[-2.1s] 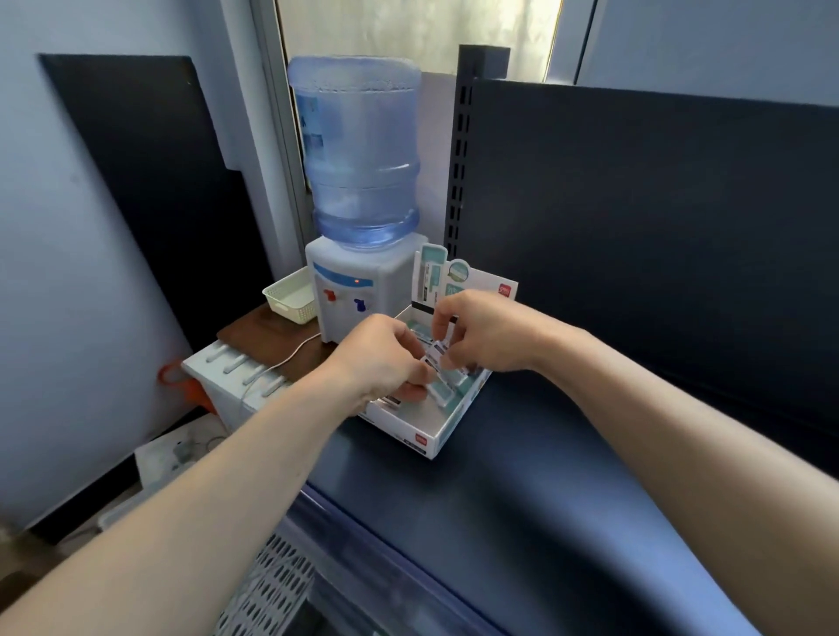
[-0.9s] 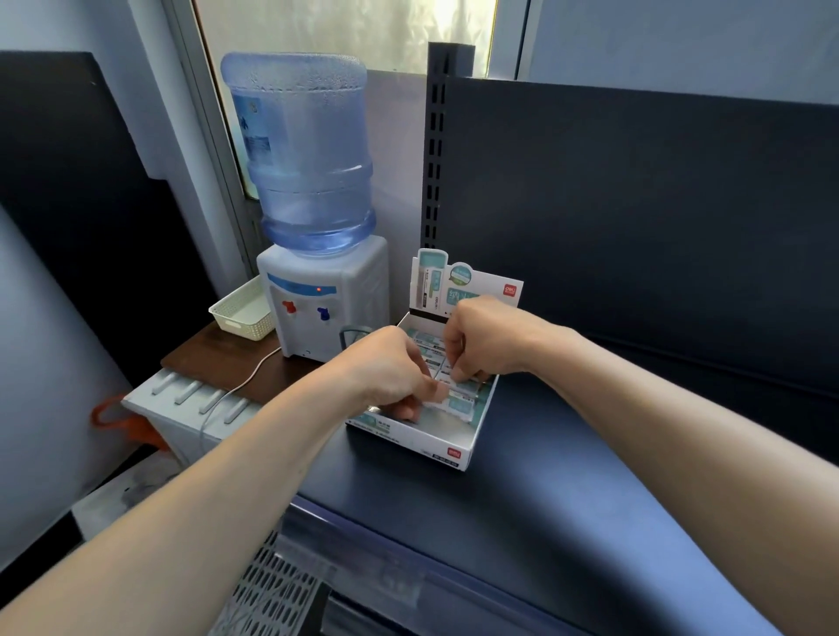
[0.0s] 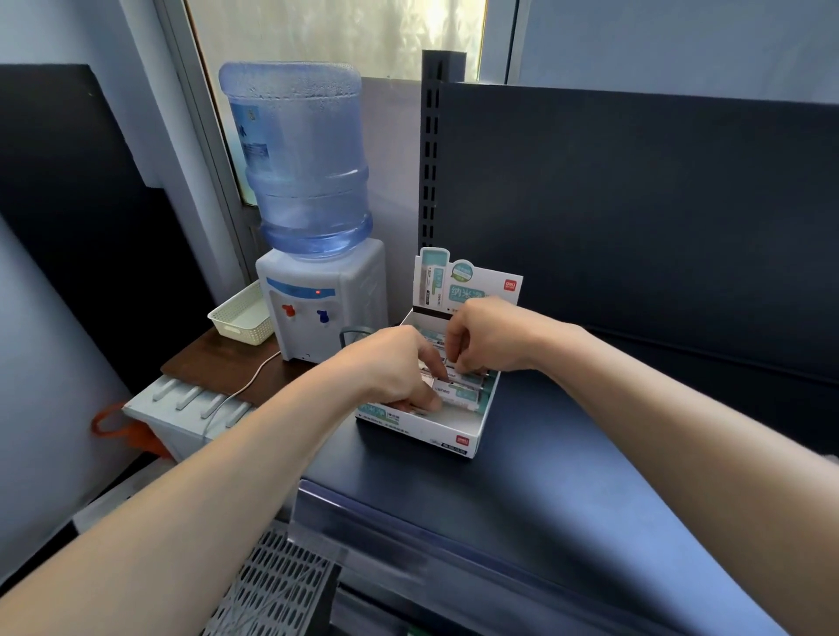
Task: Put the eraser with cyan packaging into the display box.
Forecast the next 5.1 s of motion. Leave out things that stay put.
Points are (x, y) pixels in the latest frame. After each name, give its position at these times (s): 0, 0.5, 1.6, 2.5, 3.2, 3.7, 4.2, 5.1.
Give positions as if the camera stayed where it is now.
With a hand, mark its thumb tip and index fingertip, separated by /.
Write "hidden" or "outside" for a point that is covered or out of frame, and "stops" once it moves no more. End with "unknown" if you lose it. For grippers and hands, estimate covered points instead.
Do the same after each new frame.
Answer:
cyan-wrapped eraser: hidden hidden hidden outside outside outside (831, 392) (447, 414)
cyan-wrapped eraser: hidden hidden hidden outside outside outside outside (477, 339)
left hand: (444, 403)/(451, 379) (423, 383)/(433, 375) (742, 384)/(743, 396) outside outside outside (833, 394)/(834, 367) (455, 396)/(444, 386)
right hand: (457, 364)/(449, 363) (456, 354)/(449, 355) (745, 379)/(734, 376) outside outside outside outside (470, 343)/(446, 319)

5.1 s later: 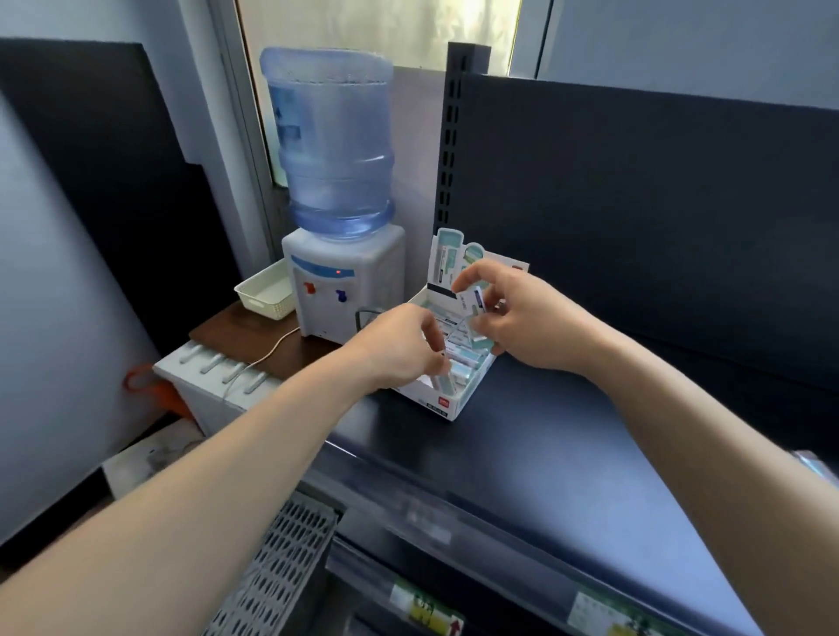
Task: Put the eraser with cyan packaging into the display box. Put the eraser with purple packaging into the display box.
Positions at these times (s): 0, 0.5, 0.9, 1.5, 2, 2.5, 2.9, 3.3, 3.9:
cyan-wrapped eraser: (443, 379) (433, 384) (423, 390) (420, 394) (415, 402) (383, 376) (383, 376) hidden hidden
cyan-wrapped eraser: (475, 312) (463, 332) (447, 339) (444, 334) (439, 378) (424, 399) (424, 398) hidden hidden
left hand: (452, 365)/(442, 354) (428, 366)/(449, 368) (418, 394)/(427, 372) (414, 386)/(417, 377) (404, 386)/(420, 391) (403, 361)/(405, 352) (434, 336)/(433, 337) (752, 396)/(734, 401) outside
right hand: (469, 315)/(449, 292) (468, 325)/(437, 309) (455, 336)/(424, 322) (454, 333)/(423, 316) (434, 374)/(423, 350) (423, 392)/(414, 377) (456, 343)/(443, 349) (798, 435)/(787, 438) outside

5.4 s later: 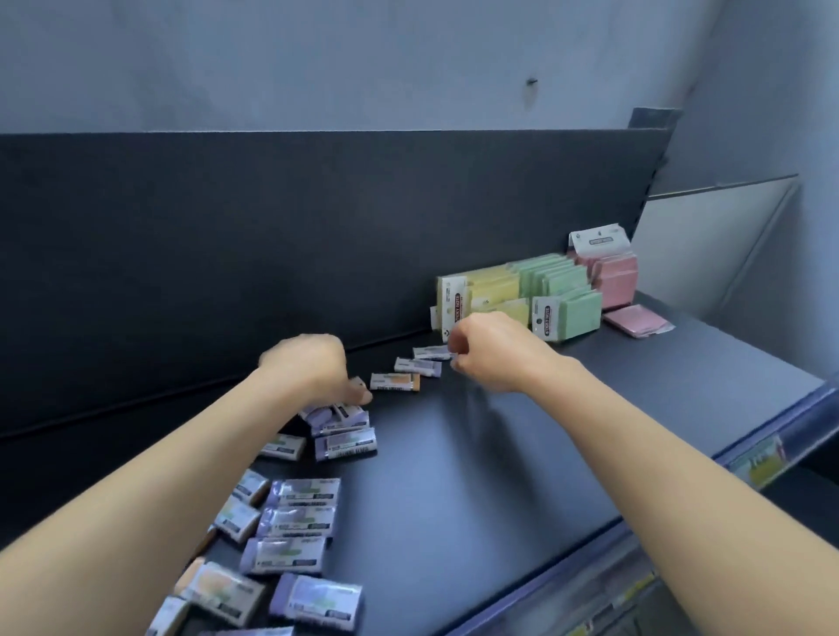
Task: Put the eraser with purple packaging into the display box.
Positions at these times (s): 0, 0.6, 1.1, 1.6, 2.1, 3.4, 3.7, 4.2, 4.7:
purple-wrapped eraser: hidden (347, 383) (219, 425) outside hidden outside outside outside outside
purple-wrapped eraser: (418, 367) (408, 370) (292, 374) outside outside outside outside outside outside
left hand: (371, 388)/(331, 388) (352, 403)/(332, 400) (246, 437)/(217, 440) outside unknown
right hand: (465, 355)/(452, 352) (422, 363)/(411, 366) (299, 369)/(275, 356) outside outside outside outside outside outside

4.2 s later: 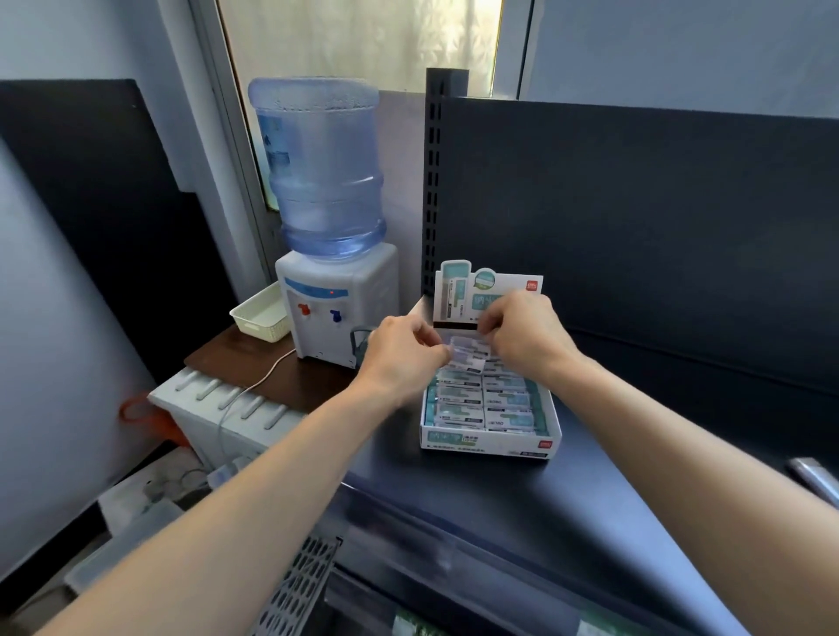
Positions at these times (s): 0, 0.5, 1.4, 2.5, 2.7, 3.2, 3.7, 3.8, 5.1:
purple-wrapped eraser: outside outside outside outside outside outside outside outside (534, 395)
purple-wrapped eraser: outside outside outside outside outside outside outside outside (600, 359)
left hand: (456, 346)/(445, 349) (448, 348)/(432, 325) (612, 297)/(614, 295) outside outside outside outside outside (550, 404)/(543, 399)
right hand: (501, 331)/(480, 332) (492, 338)/(478, 339) (653, 340)/(633, 347) outside outside outside outside outside (597, 351)/(600, 352)

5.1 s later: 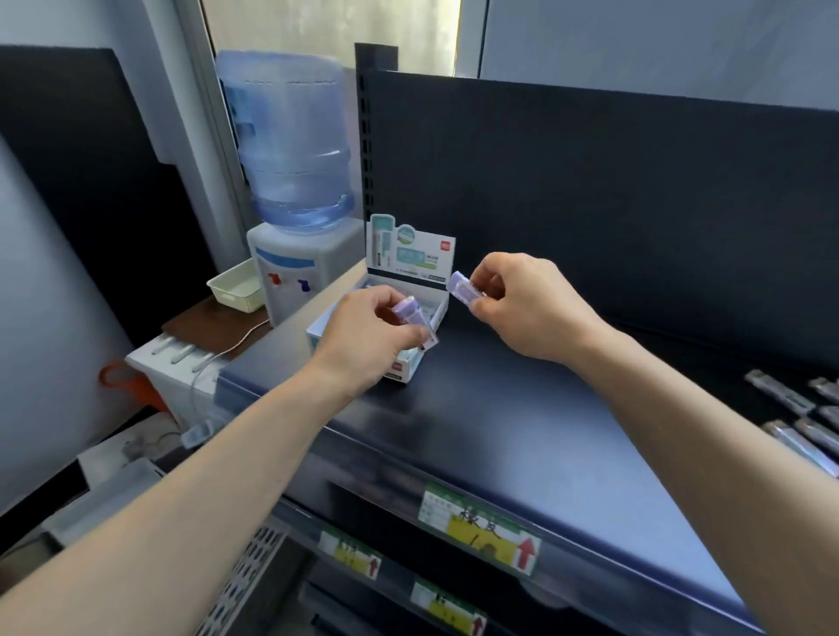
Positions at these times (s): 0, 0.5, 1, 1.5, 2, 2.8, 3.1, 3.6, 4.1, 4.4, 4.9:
purple-wrapped eraser: (416, 323) (362, 297) (368, 307) (369, 317) (364, 321) hidden hidden hidden hidden hidden hidden
purple-wrapped eraser: (465, 291) (414, 272) (391, 286) (368, 295) (364, 300) hidden hidden hidden hidden hidden hidden
left hand: (428, 331)/(421, 325) (375, 306)/(356, 290) (376, 302)/(359, 290) (371, 301)/(358, 296) (372, 316)/(351, 278) (426, 245)/(425, 234) (632, 313)/(637, 307) outside outside outside outside
right hand: (462, 284)/(471, 288) (414, 272)/(417, 265) (397, 288)/(399, 278) (382, 298)/(382, 293) (394, 291)/(380, 295) (458, 259)/(459, 268) (672, 327)/(667, 333) outside outside outside outside

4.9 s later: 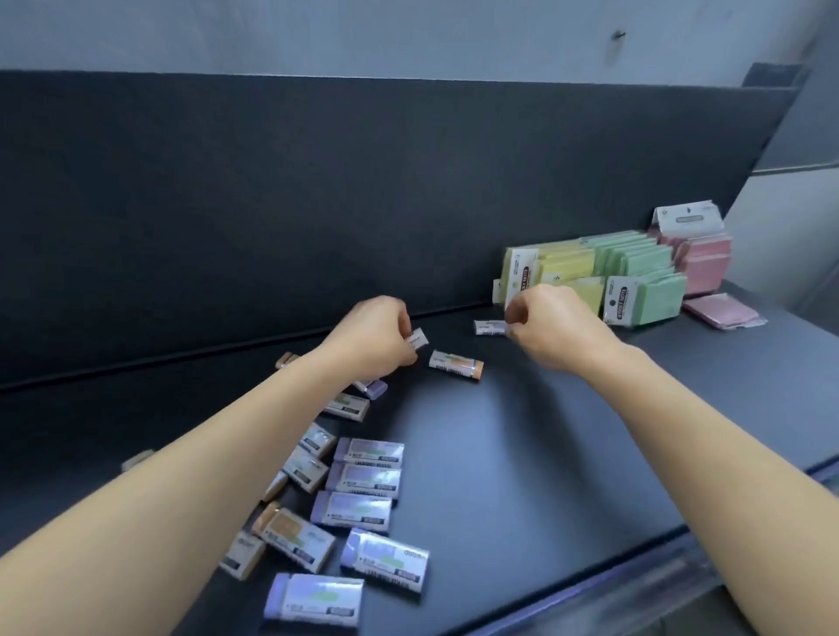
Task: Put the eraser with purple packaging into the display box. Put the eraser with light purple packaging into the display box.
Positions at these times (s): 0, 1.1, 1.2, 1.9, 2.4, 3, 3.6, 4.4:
light purple-wrapped eraser: (414, 341) (139, 457) outside outside outside outside outside hidden
light purple-wrapped eraser: (493, 328) (197, 388) (72, 427) outside outside outside outside hidden
left hand: (411, 355)/(405, 342) (180, 468)/(164, 457) (64, 504)/(38, 499) outside outside outside outside (92, 520)/(83, 534)
right hand: (519, 325)/(506, 326) (216, 388)/(219, 381) (102, 424)/(92, 414) outside outside outside outside (292, 429)/(283, 441)

